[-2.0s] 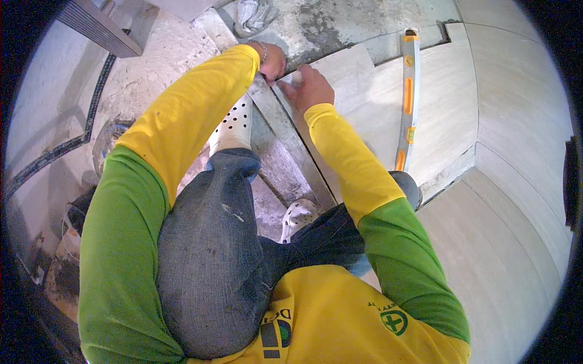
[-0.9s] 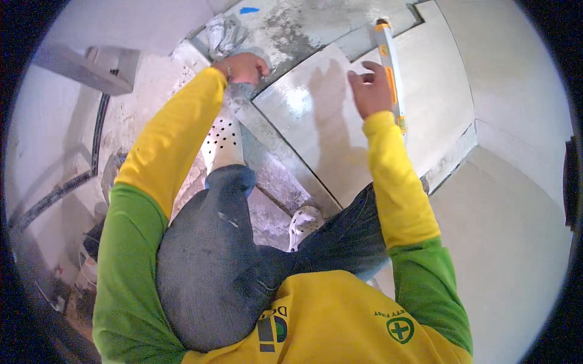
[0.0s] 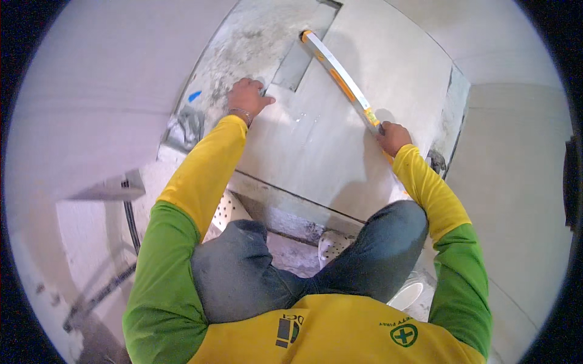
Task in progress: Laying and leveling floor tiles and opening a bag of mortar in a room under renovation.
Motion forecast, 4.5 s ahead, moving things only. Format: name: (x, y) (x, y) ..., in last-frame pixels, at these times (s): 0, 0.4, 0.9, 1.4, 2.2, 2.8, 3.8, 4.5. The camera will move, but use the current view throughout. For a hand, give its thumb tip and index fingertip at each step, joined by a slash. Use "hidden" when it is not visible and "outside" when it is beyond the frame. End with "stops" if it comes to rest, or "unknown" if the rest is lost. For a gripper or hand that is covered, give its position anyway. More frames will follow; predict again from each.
silver and orange spirit level: (366, 109) (331, 100) (311, 94) (307, 99) (311, 98) (318, 102) (354, 147) (359, 174)
left hand: (274, 100)/(261, 88) (263, 104)/(258, 69) (267, 107)/(261, 73) (265, 106)/(259, 73) (265, 106)/(261, 72) (276, 92)/(261, 74) (281, 89)/(261, 80) (278, 87)/(262, 81)
right hand: (378, 133)/(384, 129) (330, 120)/(338, 121) (305, 116)/(320, 121) (312, 172)/(333, 170) (302, 149)/(315, 143) (323, 156)/(332, 151) (370, 192)/(379, 186) (352, 143)/(340, 151)

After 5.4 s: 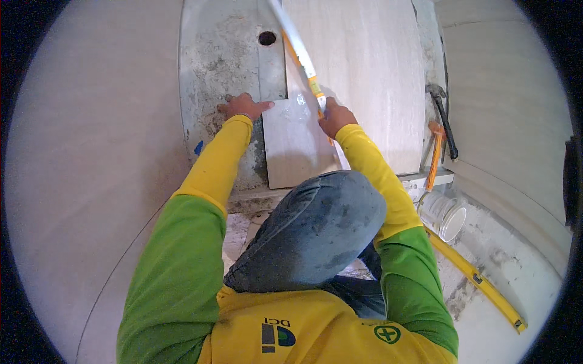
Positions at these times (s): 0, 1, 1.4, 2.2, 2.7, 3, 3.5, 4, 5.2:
silver and orange spirit level: (314, 86) (296, 96) (297, 96) (303, 91) (395, 112) (381, 129) (378, 120) (391, 125) (372, 117)
right hand: (323, 115)/(332, 103) (299, 132)/(319, 113) (299, 132)/(319, 116) (312, 128)/(321, 121) (360, 97)/(359, 108) (362, 91)/(352, 101) (362, 92)/(346, 95) (432, 163)/(421, 165) (411, 159)/(417, 150)

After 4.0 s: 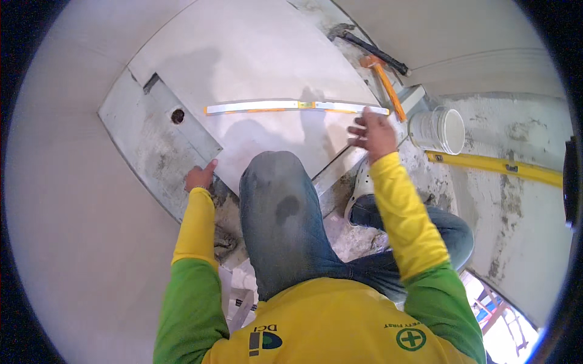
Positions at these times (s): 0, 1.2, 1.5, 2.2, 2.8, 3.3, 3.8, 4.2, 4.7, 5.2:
silver and orange spirit level: (305, 106) (300, 105) (288, 106) (263, 119) (264, 119) (263, 120) (264, 119) (269, 100) (437, 61) (478, 138)
left hand: (216, 159)/(200, 170) (212, 160)/(196, 171) (214, 160)/(198, 173) (219, 166)/(195, 171) (221, 168)/(193, 170) (220, 168)/(195, 172) (220, 166)/(193, 170) (217, 167)/(199, 173) (210, 172)/(192, 166) (205, 168)/(191, 174)
right hand: (367, 106)/(362, 113) (362, 109)/(362, 98) (348, 107)/(346, 104) (320, 135)/(320, 121) (314, 137)/(314, 120) (312, 135)/(311, 120) (312, 133)/(310, 121) (318, 118)/(316, 107) (428, 108)/(432, 103) (437, 125)/(441, 128)

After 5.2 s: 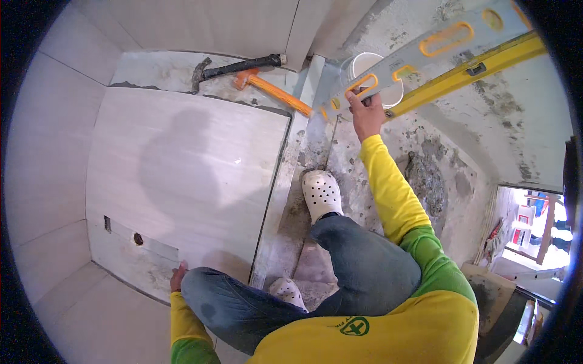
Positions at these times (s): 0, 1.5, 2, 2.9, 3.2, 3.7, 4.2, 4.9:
silver and orange spirit level: (407, 66) (357, 38) hidden hidden hidden hidden hidden hidden
black-handled claw hammer: (237, 66) (237, 66) (231, 63) (140, 194) (213, 270) (214, 266) (212, 274) (212, 279)
left hand: (185, 262)/(182, 269) (177, 280)/(179, 282) (251, 322)/(241, 323) (264, 252)/(249, 253) (264, 246)/(247, 252) (265, 244)/(247, 250) (263, 245)/(247, 251) (240, 280)/(230, 282)
right hand: (350, 90)/(359, 87) (265, 118)/(268, 109) (260, 65)/(261, 53) (150, 174)/(150, 169) (210, 265)/(211, 255) (211, 262)/(212, 253) (205, 274)/(204, 267) (204, 280)/(203, 274)

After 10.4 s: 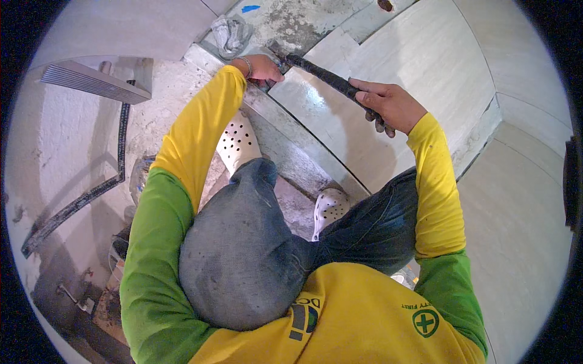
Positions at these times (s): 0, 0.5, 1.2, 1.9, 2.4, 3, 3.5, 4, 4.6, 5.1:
left hand: (279, 79)/(275, 76) (284, 76)/(277, 74) (289, 74)/(275, 75) (263, 85)/(266, 71) (268, 93)/(274, 79) (282, 74)/(274, 66) (283, 77)/(285, 69) (292, 69)/(289, 65) (296, 67)/(288, 65) (296, 67)/(288, 66)

